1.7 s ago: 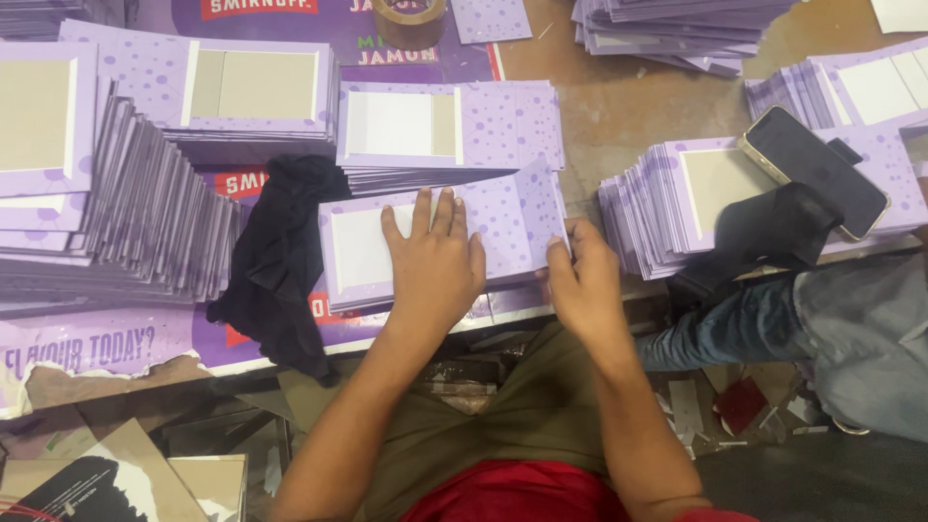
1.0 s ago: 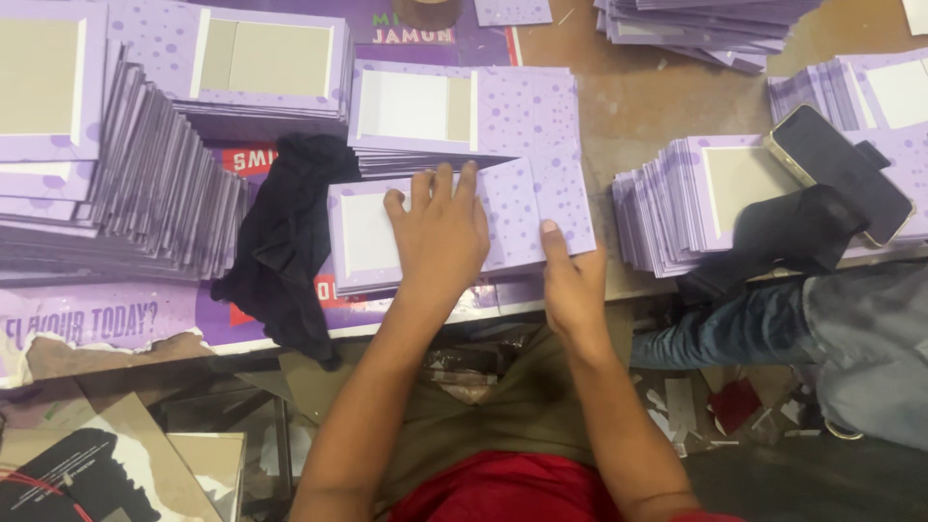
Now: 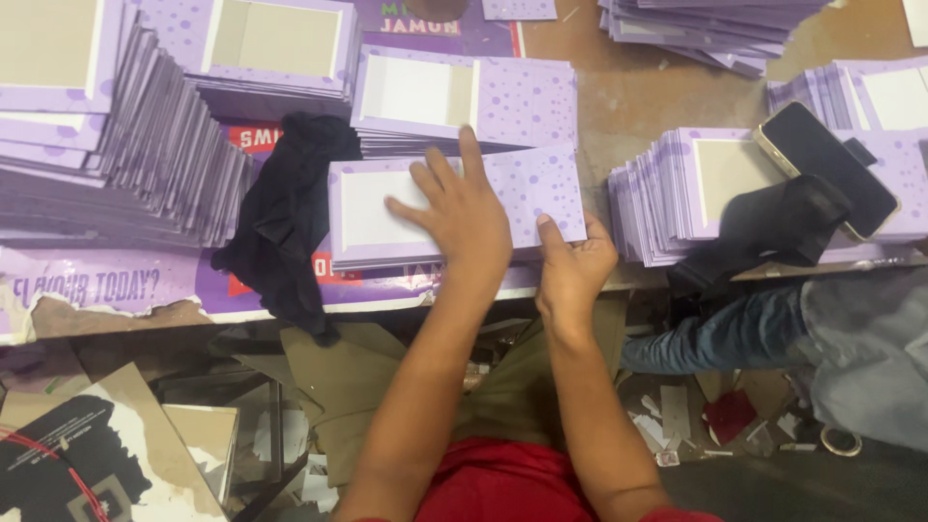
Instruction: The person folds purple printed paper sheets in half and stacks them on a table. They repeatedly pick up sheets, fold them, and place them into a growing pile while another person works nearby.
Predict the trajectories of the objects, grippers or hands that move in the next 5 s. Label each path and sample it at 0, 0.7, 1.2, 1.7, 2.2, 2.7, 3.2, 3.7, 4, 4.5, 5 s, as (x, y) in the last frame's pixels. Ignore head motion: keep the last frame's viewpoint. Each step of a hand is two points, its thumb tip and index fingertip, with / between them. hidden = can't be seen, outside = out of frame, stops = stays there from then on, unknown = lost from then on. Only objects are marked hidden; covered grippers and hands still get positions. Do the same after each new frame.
purple dotted printed sheet with white panel: (457, 204) (452, 202) (458, 192) (442, 202) (447, 205) (446, 205) (445, 205) (446, 202) (459, 198) (488, 116) (490, 44)
left hand: (475, 186)/(459, 129) (473, 204)/(452, 145) (472, 231)/(438, 137) (430, 238)/(454, 200) (480, 257)/(463, 186) (474, 236)/(465, 164) (470, 242)/(466, 177) (464, 243)/(459, 173) (453, 272)/(434, 144) (449, 197)/(488, 53) (442, 61)/(472, 24)
right hand: (543, 218)/(561, 200) (539, 217)/(556, 206) (563, 221)/(579, 195) (575, 181)/(549, 159) (518, 208)/(525, 148) (513, 226)/(511, 156) (527, 215)/(542, 179) (519, 216)/(530, 182) (533, 217)/(540, 186) (573, 161)/(590, 128) (624, 64)/(627, 44)

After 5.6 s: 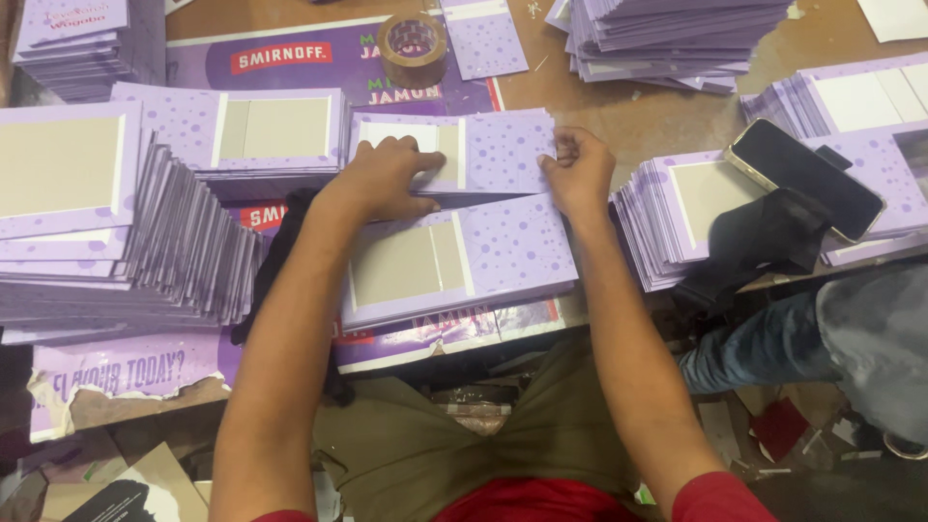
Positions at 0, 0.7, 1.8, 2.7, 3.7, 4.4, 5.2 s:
purple dotted printed sheet with beige panel: (458, 261) (447, 244) (438, 248) (438, 252) (434, 247) (432, 252) (433, 255)
left hand: (429, 212)/(443, 163) (493, 303)/(490, 201) (495, 299)/(494, 215) (496, 300)/(486, 218) (494, 300)/(482, 218) (490, 300)/(479, 221) (455, 229)/(441, 207)
right hand: (542, 157)/(555, 136) (528, 220)/(557, 196) (518, 229)/(545, 193) (522, 214)/(544, 178) (519, 250)/(560, 208) (527, 278)/(569, 235) (464, 294)/(476, 252)

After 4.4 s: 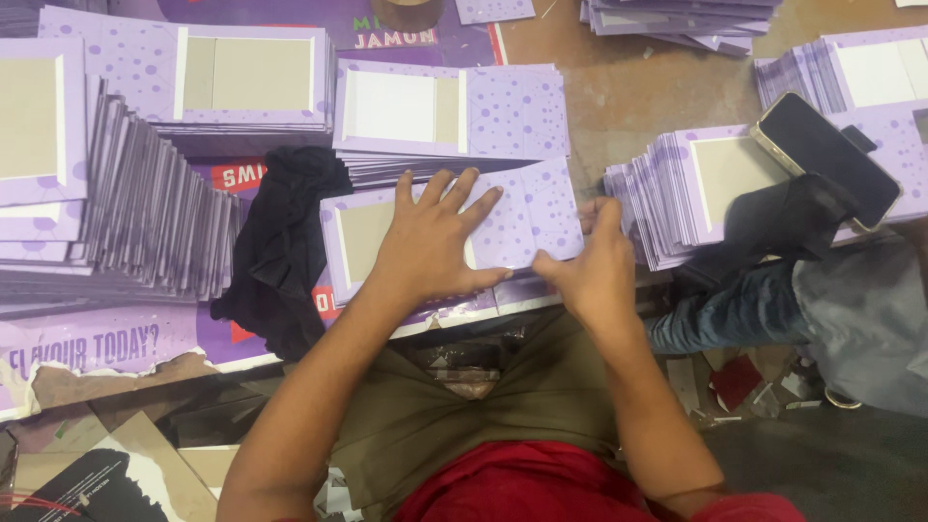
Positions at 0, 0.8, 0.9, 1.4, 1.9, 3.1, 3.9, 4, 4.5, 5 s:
purple dotted printed sheet with beige panel: (452, 232) (448, 229) (445, 234) (456, 221) (455, 224) (449, 230) (476, 215) (471, 215) (452, 222) (452, 221)
black cloth: (277, 249) (277, 249) (277, 249) (277, 249) (277, 249) (277, 249) (272, 225) (278, 220) (356, 256) (513, 210)
left hand: (499, 277)/(491, 191) (464, 199)/(447, 173) (457, 204)/(446, 188) (473, 228)/(448, 176) (464, 251)/(474, 242) (481, 283)/(462, 233) (313, 258)/(260, 215) (314, 243)/(265, 200) (370, 288)/(335, 261) (549, 199)/(530, 176)
right hand: (538, 254)/(586, 209) (473, 271)/(487, 226) (475, 271)/(484, 230) (527, 251)/(523, 228) (601, 215)/(548, 199) (533, 232)/(544, 206) (571, 227)/(592, 200) (566, 225)/(587, 198) (555, 227)/(560, 222) (562, 225)/(564, 242)

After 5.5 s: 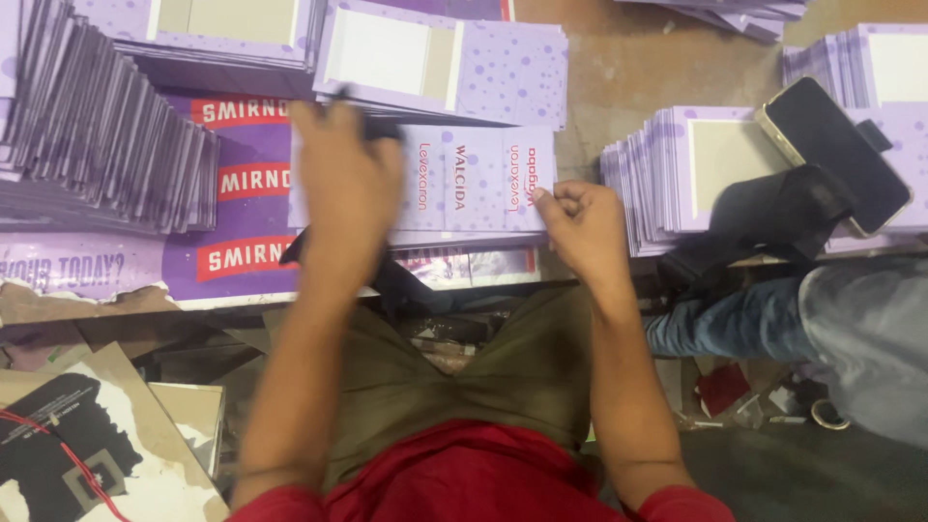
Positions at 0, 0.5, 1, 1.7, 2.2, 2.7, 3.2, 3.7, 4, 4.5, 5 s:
purple dotted printed sheet with beige panel: (423, 177) (422, 177) (416, 184) (424, 171) (419, 179) (419, 183) (418, 181) (418, 176) (458, 58) (440, 61) (440, 55)
black cloth: (355, 203) (403, 246) (382, 242) (347, 241) (437, 250) (342, 251) (376, 241) (365, 327) (380, 328) (393, 328) (399, 330)
left hand: (377, 149)/(358, 138) (490, 192)/(483, 164) (471, 181)/(467, 149) (330, 135)/(297, 105) (543, 192)/(534, 172) (401, 156)/(387, 135) (494, 254)/(495, 243) (430, 334)/(428, 329) (429, 335)/(426, 331) (427, 327)/(427, 323) (429, 325)/(427, 320)
right hand: (538, 194)/(538, 207) (538, 193)/(534, 205) (531, 195)/(546, 164) (542, 191)/(553, 169) (551, 192)/(553, 170) (547, 192)/(552, 172) (558, 192)/(557, 173) (544, 185)/(549, 174) (601, 107)/(593, 99) (556, 71)/(552, 70) (552, 73)/(555, 69)

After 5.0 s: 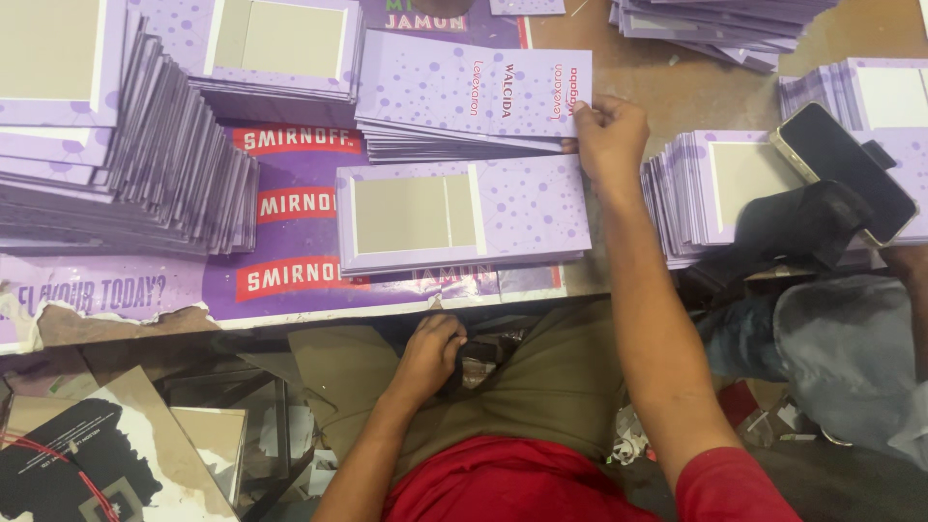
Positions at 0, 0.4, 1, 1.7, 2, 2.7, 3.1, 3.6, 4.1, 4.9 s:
purple dotted printed sheet with beige panel: (463, 212) (453, 218) (456, 212) (460, 218) (461, 216) (456, 220) (454, 221) (456, 218) (459, 217) (444, 222)
black cloth: (432, 345) (432, 374) (358, 314) (362, 320) (361, 323) (292, 246) stops
left hand: (460, 339)/(459, 335) (425, 356)/(417, 347) (373, 264)/(329, 244) (378, 266)/(339, 249) (376, 274)/(341, 262) (512, 264)/(513, 180) (509, 261)/(509, 180) (506, 263)/(509, 184) (504, 232)/(482, 166) (465, 223)/(458, 172)
right hand: (577, 102)/(577, 99) (537, 207)/(572, 178) (541, 197)/(567, 166) (544, 256)/(570, 191) (550, 231)/(575, 191) (546, 222)/(583, 184) (543, 240)/(587, 203) (537, 207)/(575, 176) (538, 222)/(569, 203) (455, 252)/(473, 213)

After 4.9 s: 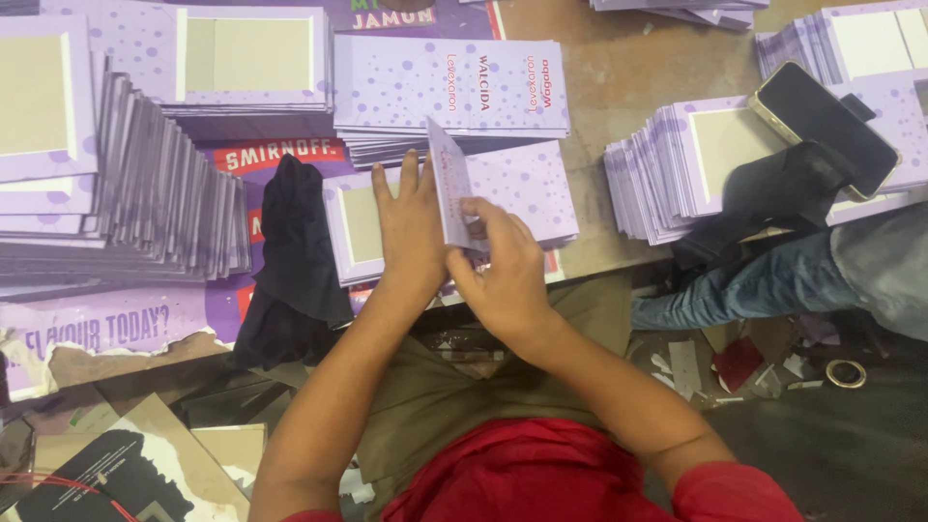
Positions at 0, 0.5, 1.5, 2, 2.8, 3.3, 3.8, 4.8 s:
purple dotted printed sheet with beige panel: (439, 218) (456, 202) (465, 211) (471, 198) (485, 154) (449, 188) (447, 216) (431, 221)
left hand: (461, 216)/(449, 166) (473, 197)/(443, 140) (473, 271)/(475, 151) (469, 266)/(468, 136) (476, 206)/(487, 77) (436, 220)/(457, 183) (474, 274)/(480, 212) (464, 268)/(456, 211)
right hand: (455, 249)/(470, 208) (547, 214)/(556, 188) (541, 188)/(491, 166) (503, 178)/(455, 180) (531, 161)/(448, 180) (552, 206)/(557, 184) (527, 192)/(555, 140) (430, 238)/(434, 152)

